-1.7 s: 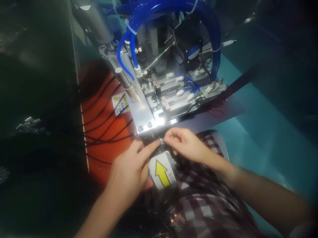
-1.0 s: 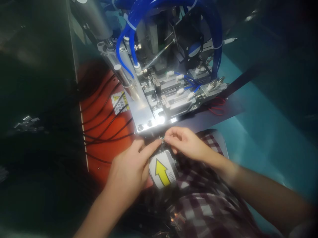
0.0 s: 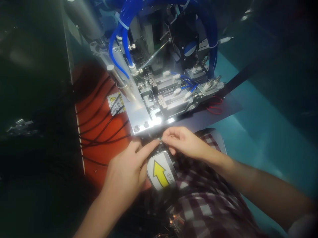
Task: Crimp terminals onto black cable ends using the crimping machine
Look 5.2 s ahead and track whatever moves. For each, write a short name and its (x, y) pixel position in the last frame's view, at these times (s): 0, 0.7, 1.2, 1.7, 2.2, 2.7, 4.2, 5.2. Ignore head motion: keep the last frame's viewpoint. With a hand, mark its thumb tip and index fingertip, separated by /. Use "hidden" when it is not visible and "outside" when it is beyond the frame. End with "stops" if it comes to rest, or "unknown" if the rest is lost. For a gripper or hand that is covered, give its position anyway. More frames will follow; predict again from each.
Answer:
right hand: (161, 141)/(164, 144) (161, 140)/(164, 144) (165, 136)/(166, 139) (162, 140)/(164, 141) (163, 137)/(163, 141) (163, 136)/(163, 138) (162, 138)/(164, 142) (161, 136)/(161, 138)

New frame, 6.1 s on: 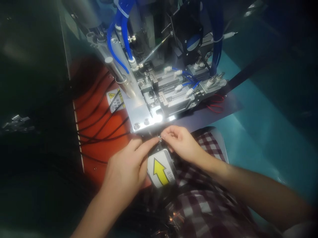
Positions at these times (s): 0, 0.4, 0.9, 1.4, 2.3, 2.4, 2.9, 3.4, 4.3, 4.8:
left hand: (146, 152)/(156, 140) (146, 150)/(150, 142) (146, 152)/(155, 142) (147, 153)/(156, 141) (139, 151)/(148, 146) (138, 151)/(148, 147) (138, 150)/(147, 147) (137, 150)/(148, 147) (138, 152)/(148, 147) (143, 152)/(156, 140)

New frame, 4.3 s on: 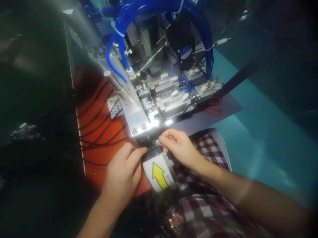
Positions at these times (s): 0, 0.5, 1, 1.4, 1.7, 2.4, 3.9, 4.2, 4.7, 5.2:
black cable with stripped wire ends: (149, 148) (151, 147) (152, 146) (152, 146) (152, 147) (144, 149) (144, 151) (144, 150) (144, 150) (137, 154)
left hand: (137, 155)/(146, 150) (142, 155)/(154, 143) (143, 154)/(156, 143) (142, 154)/(154, 145) (140, 155)/(152, 146) (132, 158)/(141, 153) (131, 159)/(140, 152) (131, 158)/(139, 151) (132, 159)/(140, 152) (129, 160)/(132, 158)

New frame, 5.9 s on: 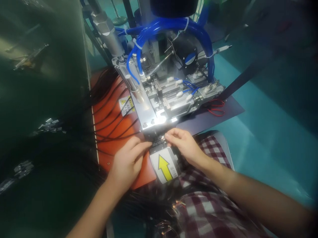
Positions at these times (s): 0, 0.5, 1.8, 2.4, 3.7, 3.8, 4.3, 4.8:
black cable with stripped wire ends: (153, 143) (153, 142) (133, 152) (136, 153) (136, 154) (136, 154) (134, 153) (129, 137)
left hand: (143, 148)/(152, 145) (143, 149)/(152, 145) (117, 161)/(122, 157) (117, 164)/(125, 159) (118, 165)/(124, 159) (118, 164)/(124, 159) (118, 165)/(124, 160) (114, 142)/(120, 141)
right hand: (164, 134)/(167, 140) (164, 134)/(167, 140) (164, 134)/(168, 139) (172, 134)/(173, 138) (164, 132)/(172, 141) (165, 131)/(171, 142) (190, 138)/(194, 150) (194, 173)/(202, 183)

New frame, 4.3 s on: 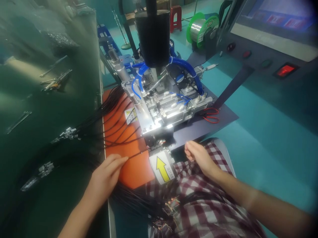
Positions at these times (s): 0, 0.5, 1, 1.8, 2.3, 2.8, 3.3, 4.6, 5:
black cable with stripped wire ends: (136, 154) (133, 141) (130, 142) (130, 144) (125, 146) stops
black cable with stripped wire ends: hidden hidden hidden hidden (150, 200) (167, 180) (161, 175) (157, 161) (153, 160)
left hand: (123, 165)/(128, 162) (120, 146)/(125, 145) (121, 148)/(127, 145) (123, 153)/(126, 148) (148, 199)/(154, 199) (166, 185)/(172, 184) (161, 183)/(168, 179) (157, 165)/(159, 170) (155, 161)/(156, 160)
right hand: (184, 142)/(188, 153) (190, 175)/(199, 186) (188, 181)/(196, 189) (182, 183)/(188, 193) (178, 178)/(180, 187) (179, 187)/(172, 185) (168, 173)/(166, 172) (160, 159)/(163, 162) (159, 161)/(161, 169)

